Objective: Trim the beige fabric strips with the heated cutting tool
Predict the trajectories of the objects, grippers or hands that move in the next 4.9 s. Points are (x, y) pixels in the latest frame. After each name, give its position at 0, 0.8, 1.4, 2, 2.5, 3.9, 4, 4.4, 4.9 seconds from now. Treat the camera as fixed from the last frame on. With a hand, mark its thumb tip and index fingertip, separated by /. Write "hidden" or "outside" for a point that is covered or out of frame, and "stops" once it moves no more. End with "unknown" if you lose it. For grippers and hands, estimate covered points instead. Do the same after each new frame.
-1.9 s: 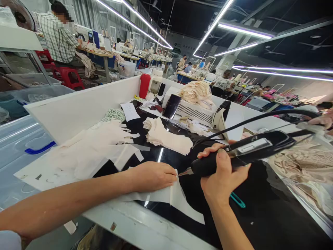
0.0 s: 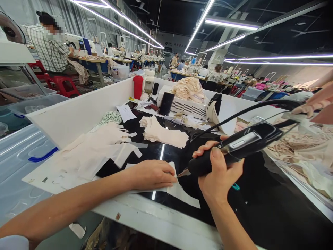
black heated cutting tool: (235, 148) (242, 153) (265, 175) (258, 174) (240, 160) (238, 151) (242, 149) (264, 147) (264, 147)
beige fabric piece: (165, 186) (166, 186) (156, 172) (154, 171) (151, 171) (153, 171) (156, 169) (163, 176) (172, 159)
left hand: (174, 186)/(175, 186) (171, 184)/(174, 183) (177, 193)/(176, 192) (174, 201)/(176, 192) (174, 201)/(177, 193) (175, 198)/(180, 189) (175, 189)/(179, 186) (175, 176)/(172, 177) (181, 132)/(185, 128)
right hand: (211, 144)/(222, 140) (220, 150)/(230, 146) (238, 171)/(250, 164) (233, 169)/(244, 163) (220, 158)/(229, 155) (218, 149)/(227, 149) (222, 149)/(229, 149) (236, 184)/(238, 182) (171, 159)/(176, 152)

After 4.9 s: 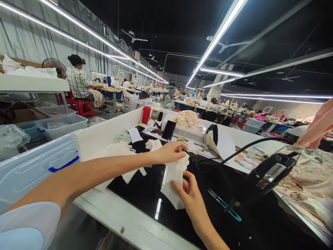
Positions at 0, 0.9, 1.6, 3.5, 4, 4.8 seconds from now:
beige fabric piece: (174, 179) (170, 159) (170, 158) hidden hidden hidden
beige fabric piece: (127, 174) (127, 174) (128, 171) (138, 237) outside outside
left hand: (183, 155)/(186, 152) (163, 146)/(160, 144) (122, 178)/(127, 178) (154, 199)/(149, 210) (156, 210)/(150, 221) (147, 222)/(139, 235)
right hand: (173, 179)/(178, 174) (183, 157)/(186, 154) (170, 175)/(167, 174) unknown

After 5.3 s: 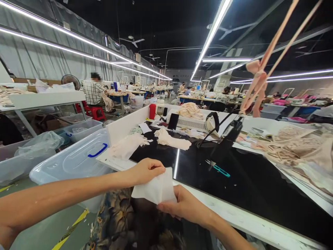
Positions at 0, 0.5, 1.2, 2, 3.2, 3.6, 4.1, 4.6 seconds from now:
black heated cutting tool: (229, 139) (229, 139) (229, 139) (229, 139) hidden (218, 141) (208, 141) (205, 141)
beige fabric piece: (156, 189) (154, 183) (164, 165) (168, 162) (165, 161) stops
left hand: (166, 170)/(160, 177) (168, 168)/(160, 173) (170, 152)/(165, 158) (172, 173)/(171, 172) (178, 184)/(177, 182) (177, 181)/(175, 183) (178, 178)/(178, 182) (178, 178)/(180, 182)
right hand: (156, 209)/(165, 210) (156, 204)/(162, 204) (159, 175)/(165, 182) (189, 158)/(179, 153) unknown

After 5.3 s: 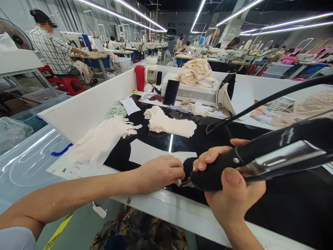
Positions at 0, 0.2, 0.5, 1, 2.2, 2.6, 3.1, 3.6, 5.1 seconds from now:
black heated cutting tool: (263, 157) (261, 157) (261, 157) (261, 157) (262, 153) (260, 153) (266, 159) (278, 143) (274, 147)
beige fabric piece: (157, 155) (157, 155) (157, 155) (157, 155) (157, 154) (157, 154) (155, 160) (150, 162) (147, 160)
left hand: (180, 180)/(181, 181) (180, 179)/(181, 183) (175, 178)/(181, 184) (176, 183)/(179, 186) (175, 182)/(179, 185) (175, 182)/(179, 185) (172, 191)/(176, 192) (189, 183)/(192, 181) (189, 182)/(190, 180)
right hand: (221, 163)/(231, 145) (222, 162)/(231, 144) (222, 161)/(233, 143) (223, 159)/(232, 143) (218, 153)/(231, 140) (215, 152)/(228, 139) (225, 160)/(235, 144) (253, 137)/(265, 132) (248, 141)/(261, 132)

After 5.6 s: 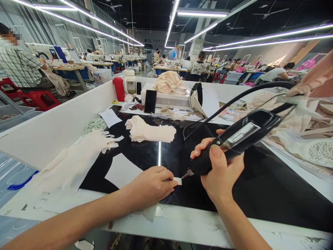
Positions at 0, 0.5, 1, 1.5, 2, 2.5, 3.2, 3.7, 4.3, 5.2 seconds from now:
black heated cutting tool: (235, 142) (239, 143) (239, 144) (232, 144) (234, 145) (236, 146) (223, 140) (227, 140) (234, 144) (233, 148)
left hand: (174, 187)/(176, 186) (174, 187)/(176, 186) (174, 187)/(176, 185) (171, 185)/(175, 183) (166, 183)/(167, 185) (164, 184)/(168, 184) stops
right hand: (209, 142)/(219, 133) (210, 144)/(219, 136) (211, 144)/(221, 136) (206, 145)/(217, 136) (207, 147)/(219, 138) (208, 146)/(219, 137) (199, 140)/(209, 132) (199, 141)/(210, 133) (205, 146)/(214, 136) (204, 148)/(215, 139)

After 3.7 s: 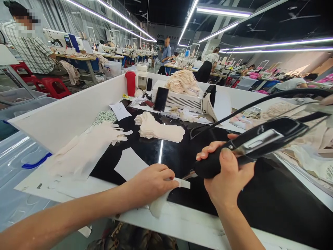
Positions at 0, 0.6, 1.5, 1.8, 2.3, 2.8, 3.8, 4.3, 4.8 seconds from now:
black heated cutting tool: (249, 147) (257, 152) (256, 156) (259, 158) (267, 164) (267, 167) (241, 150) (234, 148) (240, 156)
beige fabric piece: (138, 168) (137, 167) (137, 168) (140, 168) (141, 168) (145, 171) (145, 172) (145, 171) (148, 172)
left hand: (168, 182)/(175, 185) (169, 181)/(176, 185) (169, 181)/(174, 184) (164, 179)/(172, 179) (159, 181)/(166, 185) (167, 191)/(169, 188) (174, 209)/(176, 186) (171, 206)/(176, 189) (159, 194)/(167, 191)
right hand: (218, 144)/(228, 137) (224, 151)/(233, 141) (223, 152)/(233, 144) (224, 155)/(236, 146) (224, 160)/(240, 151) (224, 163)/(241, 155) (211, 148)/(221, 141) (204, 147)/(216, 139) (204, 154)/(221, 146)

